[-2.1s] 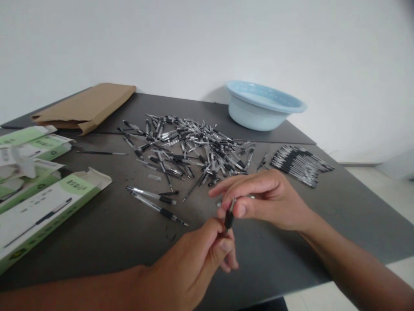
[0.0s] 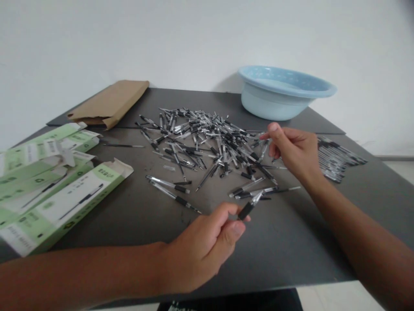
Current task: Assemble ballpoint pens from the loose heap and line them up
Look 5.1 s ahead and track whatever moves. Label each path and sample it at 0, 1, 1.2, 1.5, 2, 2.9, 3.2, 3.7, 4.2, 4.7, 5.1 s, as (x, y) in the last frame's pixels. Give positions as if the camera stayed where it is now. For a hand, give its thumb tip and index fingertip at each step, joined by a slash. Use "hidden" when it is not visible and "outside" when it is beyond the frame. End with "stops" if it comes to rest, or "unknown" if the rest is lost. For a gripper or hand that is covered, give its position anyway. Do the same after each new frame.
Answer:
clear ballpoint pen with black grip: (245, 211) (245, 233) (246, 235) (247, 236) (247, 236) (246, 232) (243, 230) (244, 234) (244, 231) (235, 219) (234, 217)
left hand: (241, 222)/(247, 226) (242, 243)/(227, 255) (243, 245)/(226, 257) (244, 244)/(230, 258) (243, 245)/(230, 257) (242, 239)/(231, 251) (244, 243)/(226, 248) (244, 260)/(228, 257) (244, 254)/(228, 255) (234, 229)/(224, 246) (232, 223)/(226, 248)
right hand: (270, 126)/(260, 141) (243, 165)/(245, 168) (244, 173)/(245, 170) (247, 177)/(245, 173) (245, 183)/(245, 180) (235, 181)/(230, 170) (233, 176)/(228, 167) (224, 165)/(221, 163) (223, 163)/(221, 163) stops

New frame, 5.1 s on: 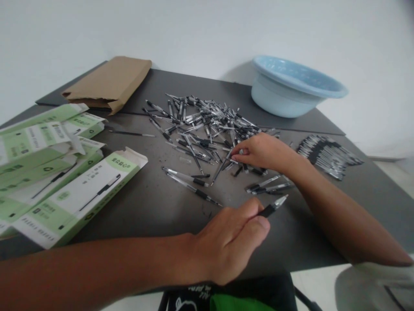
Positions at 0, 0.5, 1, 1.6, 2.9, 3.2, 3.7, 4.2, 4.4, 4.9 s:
clear ballpoint pen with black grip: (268, 211) (268, 214) (269, 215) (269, 217) (252, 197) (252, 198) (257, 195) stops
clear pen cap with black clip: hidden hidden hidden hidden (285, 165) (285, 168) (270, 177) stops
left hand: (267, 216)/(261, 239) (268, 222)/(258, 237) (272, 225)/(257, 237) (269, 225)/(256, 238) (256, 200)/(249, 227) (254, 201)/(246, 226) (253, 200)/(248, 223) (257, 201)/(256, 216) (256, 198)/(251, 218) (256, 200)/(251, 218)
right hand: (236, 156)/(232, 156) (235, 158)/(232, 157) (219, 157)/(215, 154) (217, 158)/(217, 159) (287, 169)/(275, 159) (284, 173)/(275, 159) (272, 180)/(261, 166) (275, 177)/(261, 169) (275, 177)/(260, 171) (274, 179)/(261, 174)

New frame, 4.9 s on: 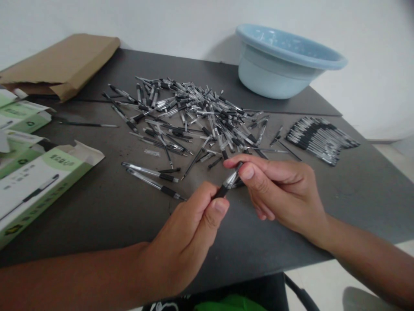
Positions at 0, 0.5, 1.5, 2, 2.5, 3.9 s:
clear ballpoint pen with black grip: (221, 192) (230, 196) (340, 129) hidden hidden hidden
clear pen cap with black clip: (234, 175) (241, 183) hidden hidden hidden hidden
left hand: (223, 201)/(221, 221) (220, 204)/(225, 231) (230, 209)/(238, 229) (239, 220)/(244, 241) (239, 223)/(243, 244) (251, 244)/(237, 251)
right hand: (238, 174)/(224, 168) (226, 234)/(211, 204) (342, 126)/(342, 123) (324, 150)/(322, 151) (308, 154)/(311, 152) (309, 154)/(311, 150)

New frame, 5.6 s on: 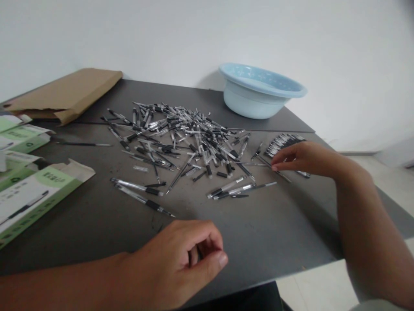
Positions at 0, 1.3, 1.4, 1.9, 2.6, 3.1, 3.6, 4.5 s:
clear pen barrel with black grip: (233, 192) (233, 192) (233, 192) (233, 192) (234, 194) (219, 219) (209, 240) (220, 234)
black ink refill: (179, 175) (179, 175) (179, 175) (179, 175) (179, 175) (179, 175) (179, 175) (173, 158)
left hand: (226, 260)/(218, 263) (225, 264)/(217, 265) (225, 264)/(217, 265) (225, 263)/(218, 264) (226, 262)/(218, 264) (214, 224)/(210, 197) (213, 273)/(211, 263) (220, 266)/(212, 262)
right hand: (273, 169)/(273, 165) (248, 194)/(241, 194) (248, 193)/(240, 192) (246, 191)/(238, 190) (246, 192)/(239, 192) (233, 218)/(228, 215) (213, 201)/(201, 193) (181, 165)/(178, 159)

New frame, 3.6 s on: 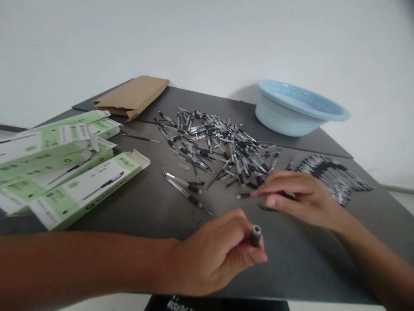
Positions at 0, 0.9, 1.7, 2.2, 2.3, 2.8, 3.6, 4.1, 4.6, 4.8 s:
clear pen barrel with black grip: (255, 238) (261, 236) (251, 226) (252, 227) (252, 227) (251, 226) (254, 225) (267, 246) (271, 248) (271, 247)
black ink refill: (215, 177) (223, 161) (336, 174) (327, 173) (327, 173) (315, 175) (259, 219) (282, 242) (288, 245) (288, 244)
left hand: (268, 263)/(259, 256) (270, 260)/(255, 257) (259, 236)/(258, 244) (259, 236)/(259, 244) (260, 237)/(259, 245) (257, 236)/(258, 242) (263, 238)/(259, 248) (276, 271)/(264, 265) (279, 279)/(268, 262) (282, 281)/(267, 263)
right hand: (256, 205)/(245, 196) (230, 168)/(226, 163) (320, 181)/(315, 181) (308, 183)/(308, 181) (307, 182)/(307, 180) (297, 183)/(300, 183) (290, 187)/(267, 179) (247, 191)/(257, 204) (246, 190)/(258, 206) (246, 193)/(256, 208)

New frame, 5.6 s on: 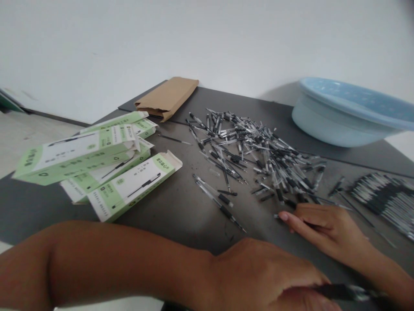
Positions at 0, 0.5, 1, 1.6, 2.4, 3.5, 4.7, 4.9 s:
clear pen barrel with black grip: (331, 292) (326, 278) (334, 288) outside outside (307, 255) (283, 233) (288, 238)
black ink refill: (358, 295) (345, 275) (358, 287) (367, 305) outside (311, 245) (292, 222) (298, 229)
black ink refill: hidden hidden hidden hidden hidden outside (333, 254) (335, 260)
left hand: outside outside/(316, 305) outside outside outside (316, 270)/(313, 280) (323, 276)/(284, 262) (319, 273)/(292, 269)
right hand: (284, 220)/(296, 237) (281, 222)/(301, 239) (290, 208)/(287, 204) (220, 172)/(234, 179) (235, 170)/(240, 179) outside (337, 267)/(315, 264) (365, 292)/(312, 255)

